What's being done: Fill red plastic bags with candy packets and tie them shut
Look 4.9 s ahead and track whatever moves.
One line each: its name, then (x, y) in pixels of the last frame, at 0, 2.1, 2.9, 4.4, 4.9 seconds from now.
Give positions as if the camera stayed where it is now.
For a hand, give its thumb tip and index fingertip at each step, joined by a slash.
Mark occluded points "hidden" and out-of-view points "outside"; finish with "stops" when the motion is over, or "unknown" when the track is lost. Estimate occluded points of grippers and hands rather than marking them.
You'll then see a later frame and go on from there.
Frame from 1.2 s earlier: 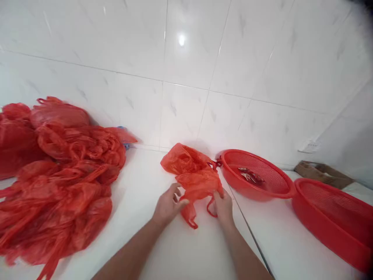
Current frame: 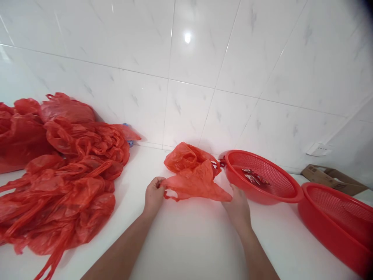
red plastic bag: (195, 185) (196, 207) (199, 190) hidden (191, 197)
red plastic colander basket: (262, 178) (262, 178) (261, 175) (333, 273) (333, 273)
bunch of red candy packets: (254, 178) (254, 178) (254, 178) (254, 178) (300, 275)
left hand: (164, 187)/(167, 182) (179, 208)/(188, 195) (183, 207)/(187, 206) unknown
right hand: (224, 196)/(230, 184) (210, 193)/(213, 198) (260, 180)/(260, 176) outside/(311, 264) outside/(296, 262)

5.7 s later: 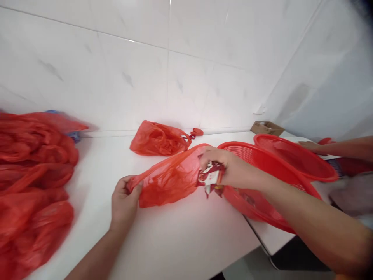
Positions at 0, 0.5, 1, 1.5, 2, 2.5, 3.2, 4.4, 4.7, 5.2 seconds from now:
red plastic bag: (169, 180) (162, 181) (166, 177) (165, 161) (167, 187) (163, 179) (157, 174) (163, 182) (162, 182) (165, 180)
bunch of red candy packets: (212, 178) (169, 181) (171, 178) (161, 170) (170, 190) (165, 182) hidden hidden hidden hidden
left hand: (142, 181)/(138, 179) (137, 180)/(136, 178) (138, 177)/(128, 163) (133, 126)/(124, 108) (124, 191)/(124, 172) (149, 169)/(152, 161) (140, 154)/(151, 160) (152, 165)/(154, 169) (151, 169)/(151, 169) (151, 173)/(155, 167)
right hand: (209, 181)/(206, 174) (176, 169)/(168, 168) (198, 156)/(203, 156) (205, 125)/(202, 126) (202, 186)/(200, 169) (184, 165)/(181, 165) (164, 155)/(159, 156) (172, 153)/(160, 160) (164, 168)/(162, 164) (169, 164)/(164, 162)

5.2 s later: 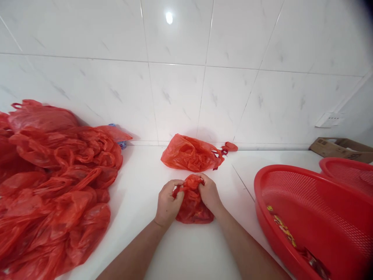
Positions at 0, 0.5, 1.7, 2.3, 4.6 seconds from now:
red plastic bag: (193, 202) (192, 198) (73, 157) hidden hidden
left hand: (179, 191)/(183, 185) (169, 190)/(174, 192) (59, 165)/(47, 157) (180, 177)/(186, 169) (198, 195)/(196, 176)
right hand: (198, 184)/(192, 179) (209, 175)/(206, 173) (196, 187)/(192, 185) (193, 174)/(195, 160) (213, 175)/(211, 176)

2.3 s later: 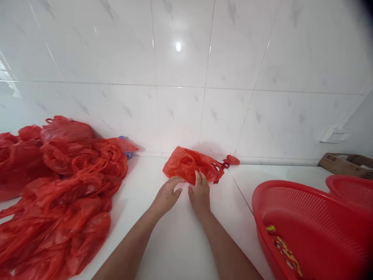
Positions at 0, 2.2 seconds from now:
left hand: (179, 188)/(185, 180) (195, 206)/(194, 188)
right hand: (192, 186)/(195, 172) (212, 187)/(211, 188)

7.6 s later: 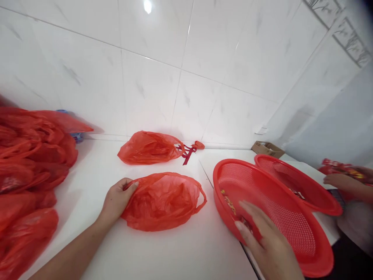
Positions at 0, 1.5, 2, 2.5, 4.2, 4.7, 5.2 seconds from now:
yellow and red candy packets: (228, 203) hidden hidden hidden (164, 197) stops

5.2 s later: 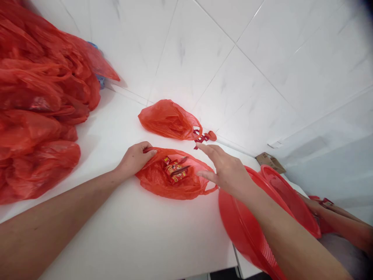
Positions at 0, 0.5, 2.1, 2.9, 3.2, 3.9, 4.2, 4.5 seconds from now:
red plastic colander basket: (259, 226) (267, 227) (247, 197) (231, 157) (236, 152) (243, 155) stops
left hand: (157, 151)/(152, 156) (157, 152)/(152, 155) (156, 152)/(153, 156) (158, 152)/(152, 156) (158, 152)/(153, 157) (158, 152)/(153, 156) (156, 148)/(153, 150) (157, 152)/(150, 136)
right hand: (200, 169)/(198, 147) (246, 245)/(246, 224) (242, 195)/(241, 200) (231, 172)/(231, 175) (235, 164)/(237, 163) (202, 167)/(195, 159) (200, 166)/(200, 159) (202, 180)/(202, 185)

